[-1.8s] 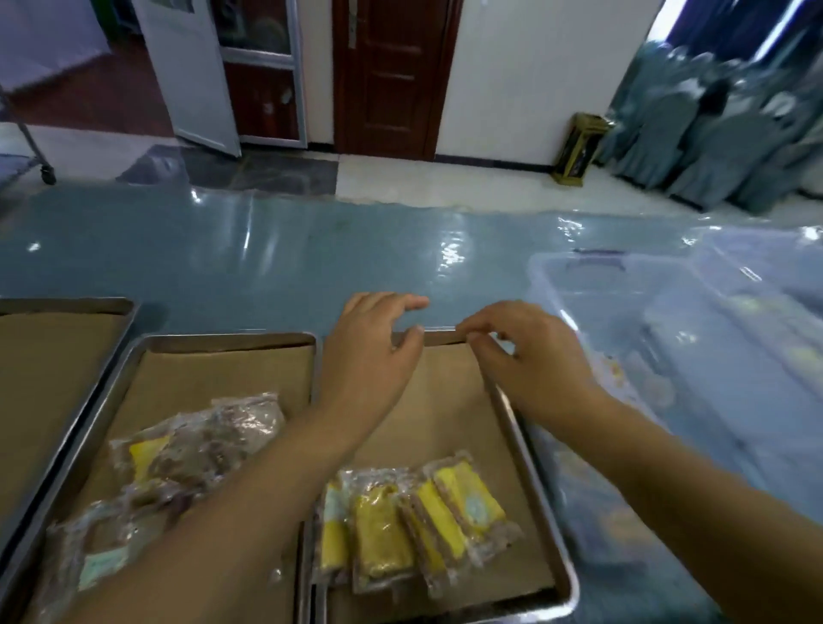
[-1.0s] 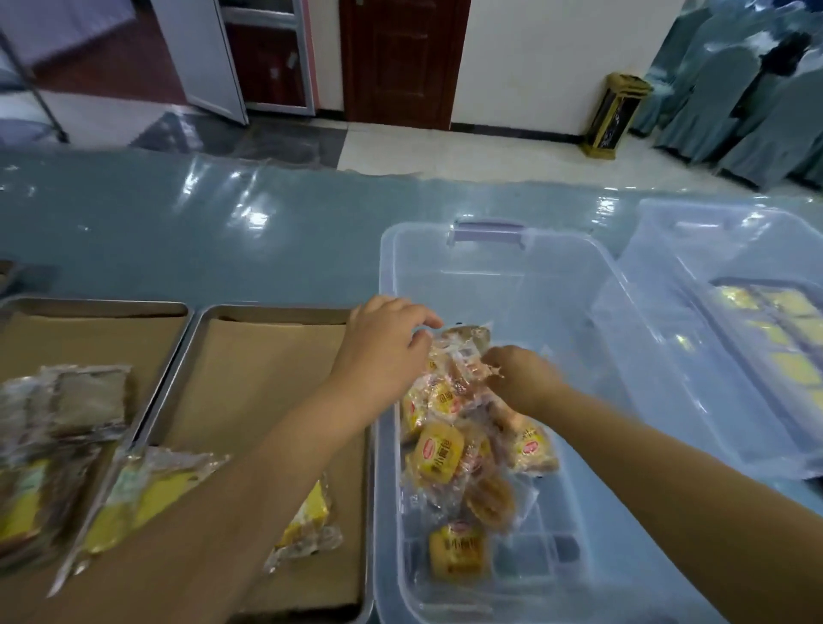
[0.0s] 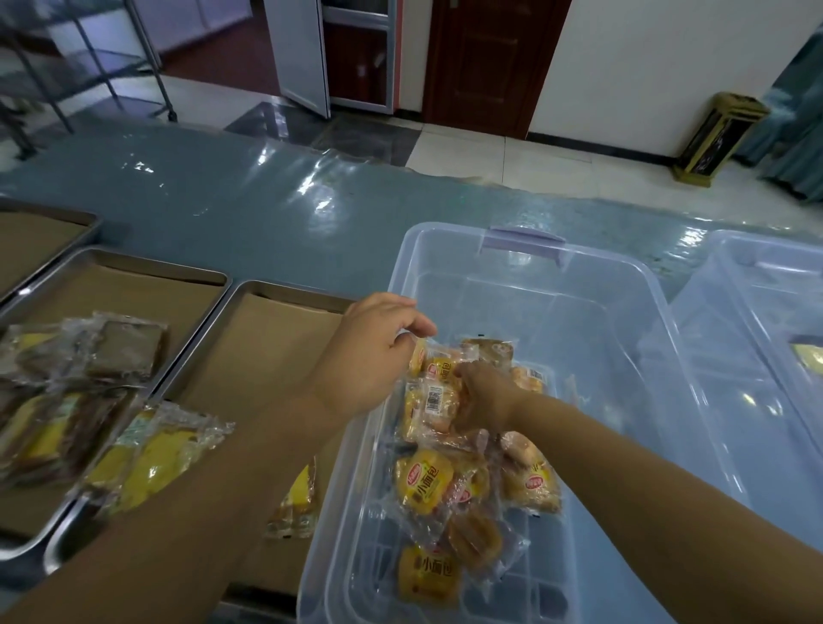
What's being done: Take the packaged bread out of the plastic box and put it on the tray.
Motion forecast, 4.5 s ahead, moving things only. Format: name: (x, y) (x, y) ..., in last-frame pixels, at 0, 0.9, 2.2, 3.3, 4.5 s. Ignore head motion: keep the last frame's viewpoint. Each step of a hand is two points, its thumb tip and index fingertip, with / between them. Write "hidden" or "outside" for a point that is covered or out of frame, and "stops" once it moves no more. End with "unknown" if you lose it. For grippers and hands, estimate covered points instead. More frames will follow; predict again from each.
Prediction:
bunch of wrapped buns with barcode: (441, 396) (483, 278) (441, 268) (236, 211) outside
bunch of yellow-label wrapped buns: (436, 404) (436, 404) (445, 372) (141, 231) outside
left hand: (405, 325)/(434, 330) (490, 275)/(462, 256) (446, 256)/(435, 242) (152, 204)/(175, 205) outside
right hand: (450, 429)/(452, 381) (466, 330)/(471, 294) (456, 339)/(464, 354) (248, 171)/(243, 197) outside

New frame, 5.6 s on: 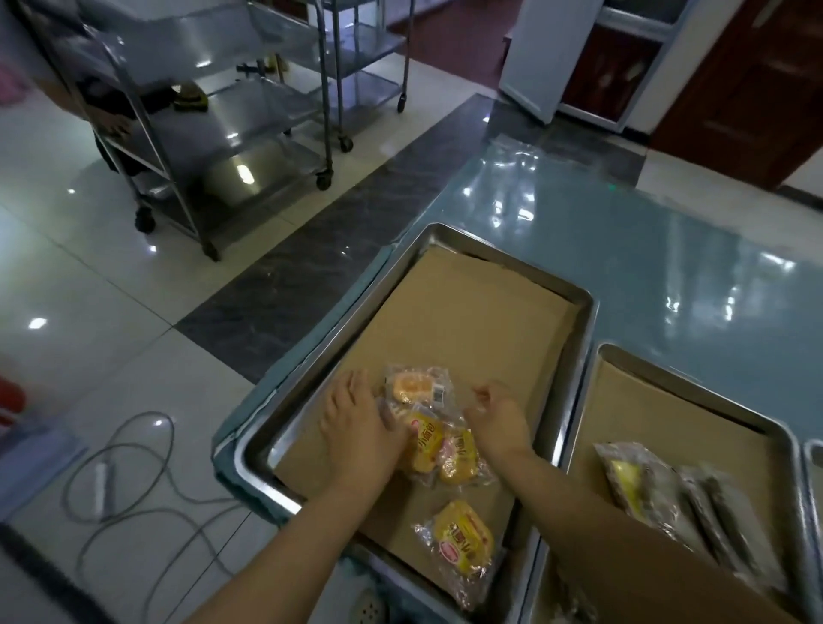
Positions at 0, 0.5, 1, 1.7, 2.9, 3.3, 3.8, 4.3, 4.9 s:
left hand: (409, 416)/(356, 362) (678, 473)/(679, 431) outside outside outside outside outside outside outside
right hand: (469, 408)/(472, 390) (730, 473)/(714, 451) outside outside outside outside outside outside outside

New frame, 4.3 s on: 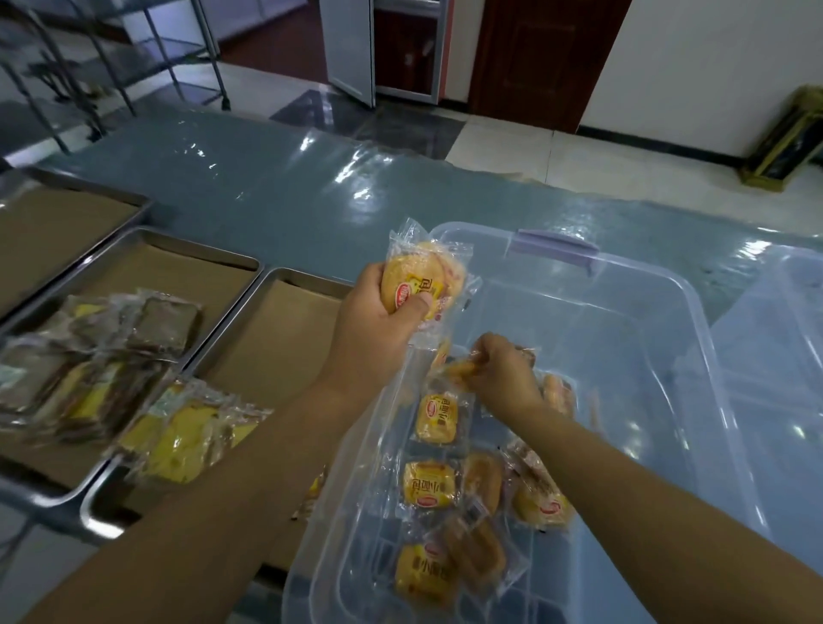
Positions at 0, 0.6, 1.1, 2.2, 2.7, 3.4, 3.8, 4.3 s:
bunch of yellow-label wrapped buns: (423, 279) (418, 277) (425, 279) (428, 284) (269, 252) outside outside outside
bunch of yellow-label wrapped buns: (438, 416) (438, 416) (443, 402) (486, 367) (387, 257) outside outside outside
left hand: (424, 289)/(412, 271) (420, 285)/(406, 268) (426, 288)/(411, 269) (432, 295)/(414, 273) (280, 263)/(252, 238) outside outside outside
right hand: (470, 376)/(475, 369) (465, 373)/(443, 344) (478, 367)/(479, 358) (465, 373)/(491, 369) (384, 274)/(412, 243) outside outside outside

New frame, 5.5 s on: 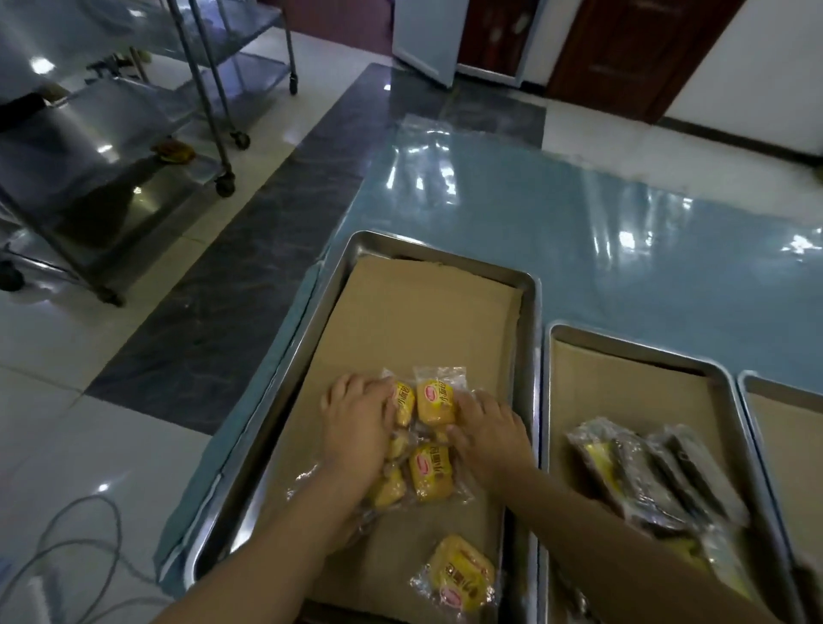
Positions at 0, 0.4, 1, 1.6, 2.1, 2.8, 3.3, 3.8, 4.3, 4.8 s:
bunch of yellow-label wrapped buns: (397, 404) (380, 411) stops
left hand: (389, 398)/(392, 378) (542, 379)/(548, 368) outside outside outside outside outside outside outside outside
right hand: (447, 421)/(457, 388) (567, 422)/(558, 397) outside outside outside outside outside outside outside outside

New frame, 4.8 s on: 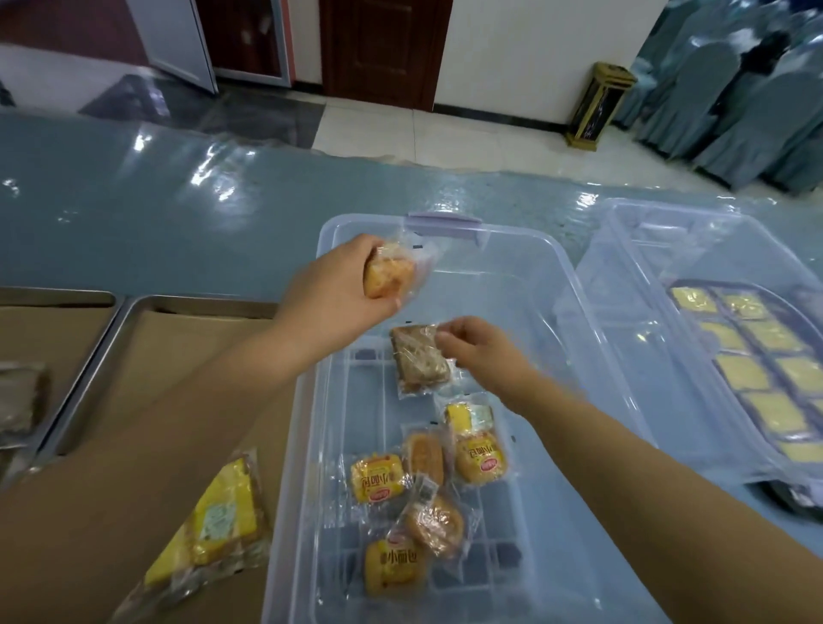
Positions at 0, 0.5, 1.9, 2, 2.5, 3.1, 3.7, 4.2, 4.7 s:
bunch of clear-wrapped golden buns: (395, 270) (391, 275) (263, 221) (221, 246) outside outside outside outside outside
bunch of yellow-label wrapped buns: (480, 458) (485, 456) (388, 305) (334, 282) outside outside outside outside outside
left hand: (405, 300)/(389, 252) (397, 304)/(383, 251) (286, 250)/(236, 182) (244, 276)/(198, 219) outside outside outside outside outside
right hand: (432, 340)/(435, 335) (489, 450)/(489, 431) (387, 295)/(416, 283) (334, 273)/(363, 260) outside outside outside outside outside

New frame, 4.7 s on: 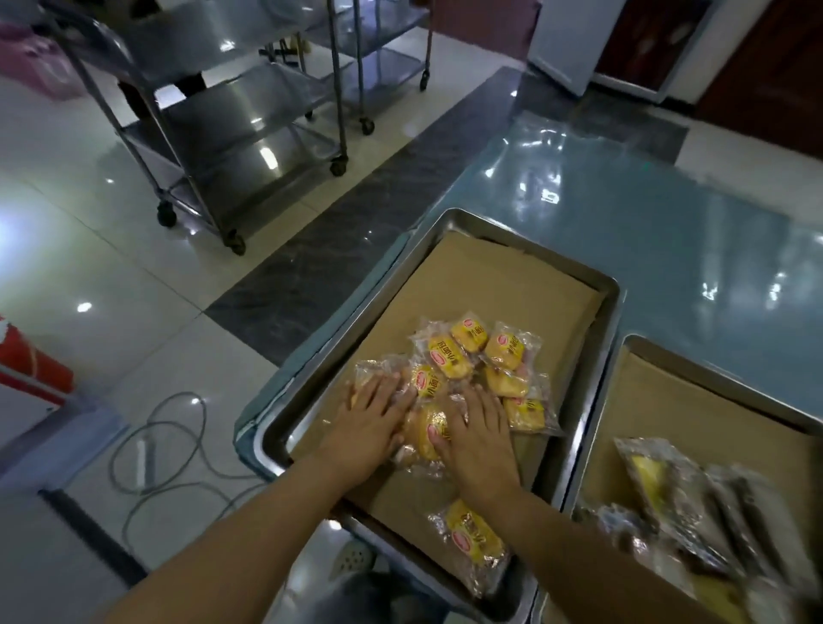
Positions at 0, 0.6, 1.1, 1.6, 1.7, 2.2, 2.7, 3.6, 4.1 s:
bunch of yellow-label wrapped buns: (431, 431) (453, 451) (453, 451) hidden hidden hidden hidden hidden hidden
left hand: (401, 428)/(412, 380) (475, 397)/(500, 363) outside outside outside unknown
right hand: (433, 430)/(441, 388) (529, 431)/(532, 410) outside unknown

